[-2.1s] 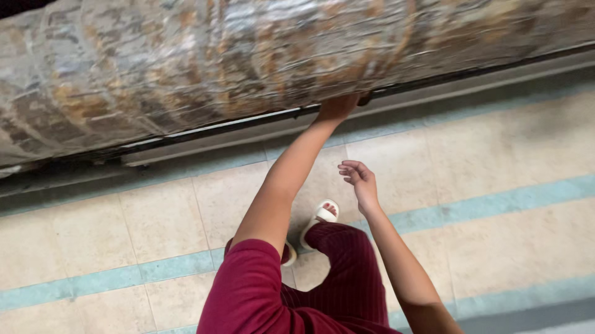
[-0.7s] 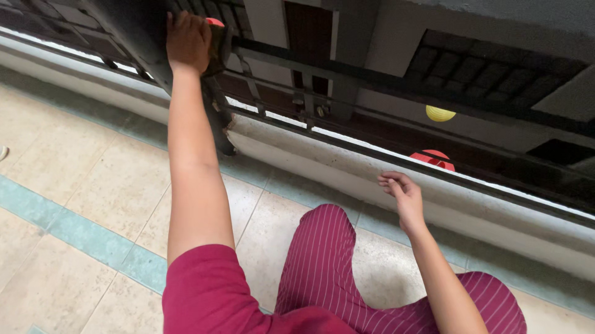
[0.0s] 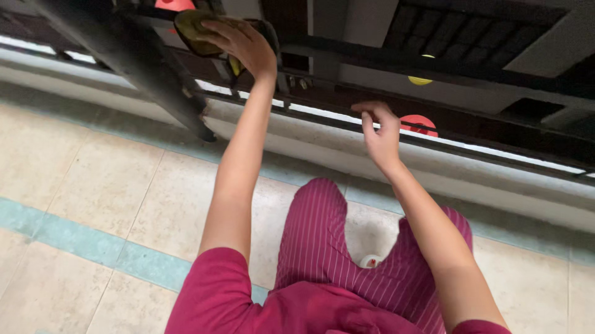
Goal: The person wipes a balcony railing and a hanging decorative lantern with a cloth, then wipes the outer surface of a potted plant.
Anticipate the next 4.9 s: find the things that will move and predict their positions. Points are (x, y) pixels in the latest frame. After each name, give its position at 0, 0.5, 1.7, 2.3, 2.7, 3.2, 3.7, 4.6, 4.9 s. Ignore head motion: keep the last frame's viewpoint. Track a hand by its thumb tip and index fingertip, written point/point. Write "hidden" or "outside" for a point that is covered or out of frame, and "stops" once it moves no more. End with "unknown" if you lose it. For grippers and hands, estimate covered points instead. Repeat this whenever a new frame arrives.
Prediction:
yellow and gray cleaning cloth: (223, 39) (223, 50) (172, 54) (163, 52) (181, 53) (226, 49) (283, 87) (205, 78) (215, 138)
left hand: (237, 26)/(206, 22) (220, 61)/(225, 48) (186, 68)/(173, 44) (186, 55)/(175, 40) (195, 60)/(180, 45) (239, 76)/(233, 49) (273, 99)/(279, 77) (204, 94)/(196, 75) (208, 122)/(209, 120)
right hand: (365, 114)/(357, 107) (327, 56)/(340, 39) (338, 49)/(351, 33) (335, 53)/(347, 36) (334, 49)/(347, 36) (336, 48)/(349, 34) (338, 55)/(350, 36) (346, 59)/(357, 45) (342, 55)/(351, 41)

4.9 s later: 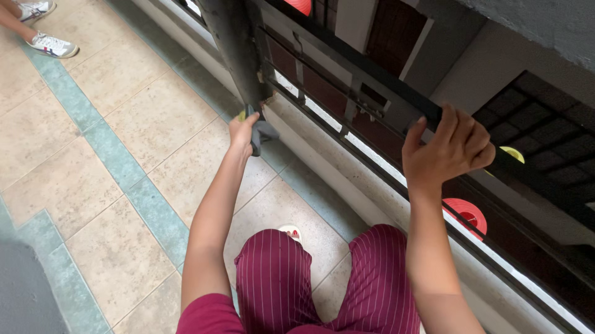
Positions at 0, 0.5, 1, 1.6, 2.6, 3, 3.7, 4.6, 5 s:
yellow and gray cleaning cloth: (256, 130) (222, 55) (263, 67) (285, 79) (276, 74) (289, 95) (291, 96) (303, 113) (309, 114)
left hand: (257, 112)/(259, 110) (252, 79)/(243, 63) (268, 69)/(266, 55) (282, 94)/(283, 80) (278, 78)/(277, 65) (285, 94)/(287, 81) (288, 102)/(293, 89) (311, 113)/(308, 109) (315, 113)/(313, 111)
right hand: (428, 116)/(446, 107) (350, 81)/(357, 57) (352, 76)/(357, 55) (353, 74)/(357, 53) (357, 71)/(363, 50) (358, 71)/(364, 50) (355, 73)/(360, 49) (356, 74)/(363, 53) (358, 76)/(361, 55)

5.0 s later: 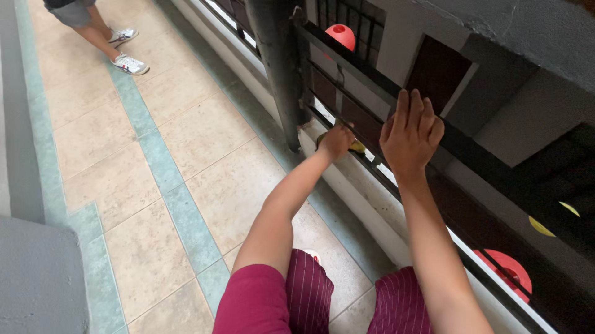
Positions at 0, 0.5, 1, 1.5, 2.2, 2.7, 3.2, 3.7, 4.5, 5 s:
yellow and gray cleaning cloth: (344, 142) (348, 152) (338, 157) (341, 154) (328, 163) (440, 90) outside outside outside outside
red paper lantern: (502, 276) (502, 276) (502, 276) (502, 276) (502, 276) (502, 276) (502, 276) (502, 276) (514, 254) (543, 218)
left hand: (350, 142)/(349, 139) (363, 161)/(369, 156) (357, 160)/(360, 160) (356, 156)/(361, 153) (320, 165)/(328, 156) (431, 96)/(448, 75) outside outside outside outside
right hand: (401, 110)/(406, 91) (399, 108)/(406, 91) (388, 109)/(394, 91) (390, 106)/(395, 88) (374, 152)/(386, 128) (529, 265)/(535, 246) outside outside outside outside

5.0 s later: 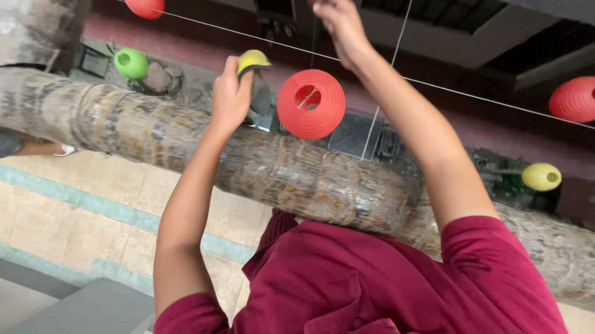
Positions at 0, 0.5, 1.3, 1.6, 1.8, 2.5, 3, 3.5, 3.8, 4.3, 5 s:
yellow and gray cleaning cloth: (254, 76) (287, 57) (355, 110) (295, 160) (215, 60) (272, 106) (196, 51) (302, 129) (291, 118) (266, 106) (271, 114)
red paper lantern: (311, 104) (249, 50) (319, 77) (320, 60) (323, 43) outside (326, 21) (310, 51) (298, 53) (261, 89) (285, 124)
left hand: (251, 70)/(246, 65) (286, 17)/(287, 8) (372, 104)/(376, 97) (316, 143)/(339, 117) (240, 53)/(240, 29) (282, 116)/(288, 97) (188, 36)/(181, 20) (309, 116)/(313, 93) (298, 96)/(300, 83) (273, 88)/(263, 81) (280, 97)/(279, 92)
right hand: (318, 11)/(316, 1) outside (320, 81)/(305, 86) (348, 51)/(332, 56) (362, 42)/(349, 55) (433, 6)/(410, 3) (401, 22)/(379, 11) (349, 30)/(341, 51) (331, 39)/(317, 51) (366, 26)/(346, 26) (318, 67)/(304, 73)

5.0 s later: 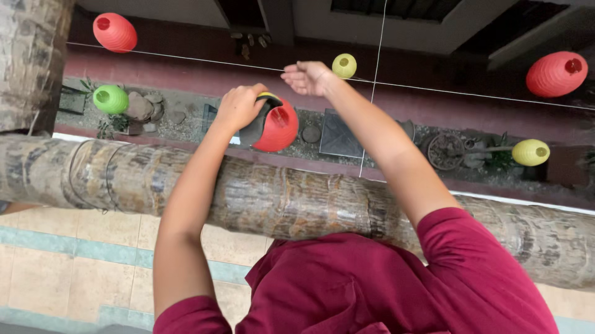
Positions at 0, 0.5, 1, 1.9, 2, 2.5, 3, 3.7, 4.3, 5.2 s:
yellow and gray cleaning cloth: (258, 116) (282, 101) (293, 98) (302, 103) (304, 105) (295, 108) (272, 122) (246, 149) (231, 217) (207, 216)
red paper lantern: (274, 124) (327, 123) (354, 113) (292, 111) stops
left hand: (265, 98)/(263, 93) (285, 99)/(288, 85) (288, 106)/(295, 85) (295, 110)/(303, 90) (296, 113)/(305, 94) (288, 117)/(297, 97) (267, 131)/(273, 110) (215, 147)/(218, 139) (204, 211)/(206, 204) (214, 203)/(215, 198)
right hand: (299, 62)/(285, 70) (334, 84)/(328, 83) (366, 82)/(358, 84) (355, 73)/(366, 74) (338, 69)/(353, 62) (388, 103)/(387, 83) (412, 85)/(413, 82) (318, 98)/(316, 86) (242, 198)/(240, 196) (239, 225)/(231, 213)

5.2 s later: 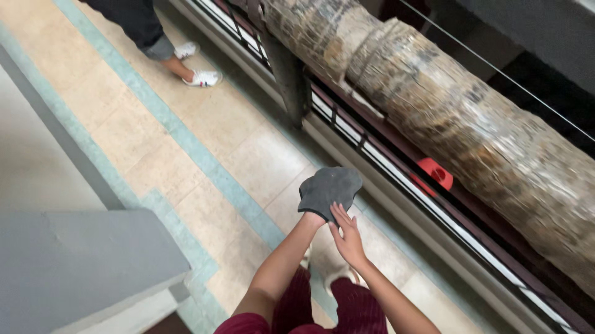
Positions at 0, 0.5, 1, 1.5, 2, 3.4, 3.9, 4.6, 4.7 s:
yellow and gray cleaning cloth: (329, 191) (329, 70) (459, 134) (569, 190) (563, 171) (461, 125) (398, 88) (368, 88) (373, 89)
left hand: (348, 186)/(350, 183) (342, 78)/(343, 71) (478, 140)/(484, 132) outside outside (460, 132)/(473, 124) (384, 99)/(401, 88) (377, 97)/(375, 79) (385, 110)/(383, 87)
right hand: (330, 223)/(332, 206) (395, 178)/(395, 170) (431, 192)/(429, 187) (465, 208)/(465, 205) (470, 216)/(469, 210) (478, 217)/(474, 211) (475, 208)/(470, 202) (466, 204)/(461, 199) (461, 199)/(457, 195)

